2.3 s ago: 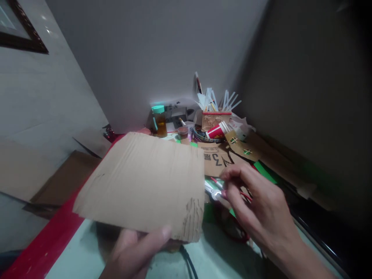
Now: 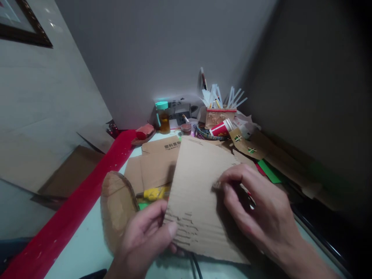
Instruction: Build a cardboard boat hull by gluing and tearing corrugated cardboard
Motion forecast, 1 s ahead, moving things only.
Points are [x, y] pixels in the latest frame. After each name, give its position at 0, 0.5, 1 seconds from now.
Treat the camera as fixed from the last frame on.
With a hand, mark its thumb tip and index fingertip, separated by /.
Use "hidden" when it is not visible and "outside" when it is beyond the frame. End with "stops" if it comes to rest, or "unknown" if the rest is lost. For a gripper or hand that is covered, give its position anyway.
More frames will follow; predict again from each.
left hand: [185, 218]/[184, 213] [189, 220]/[187, 231] [186, 229]/[181, 248]
right hand: [229, 184]/[224, 189] [194, 226]/[184, 223] [200, 229]/[196, 239]

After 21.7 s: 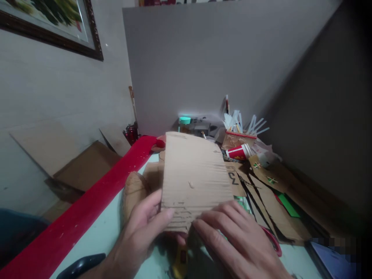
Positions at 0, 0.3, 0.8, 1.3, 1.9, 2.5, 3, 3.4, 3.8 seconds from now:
corrugated cardboard sheet: [195, 182] [196, 186] [198, 186] [196, 186] [203, 186] [201, 191] [205, 203] [204, 206] [197, 201]
left hand: [180, 204]/[188, 191] [179, 201]/[191, 195] [179, 207]/[189, 202] [186, 211]/[190, 200] [187, 213]/[195, 212] [188, 214]/[196, 209] [200, 236]/[193, 229] [207, 230]/[204, 231] [203, 224]/[196, 232]
right hand: [209, 237]/[191, 226] [219, 246]/[199, 233] [212, 233]/[205, 233] [201, 234]/[197, 232] [212, 224]/[209, 230] [216, 218]/[215, 230] [201, 235]/[200, 247] [209, 225]/[208, 239] [210, 230]/[216, 235]

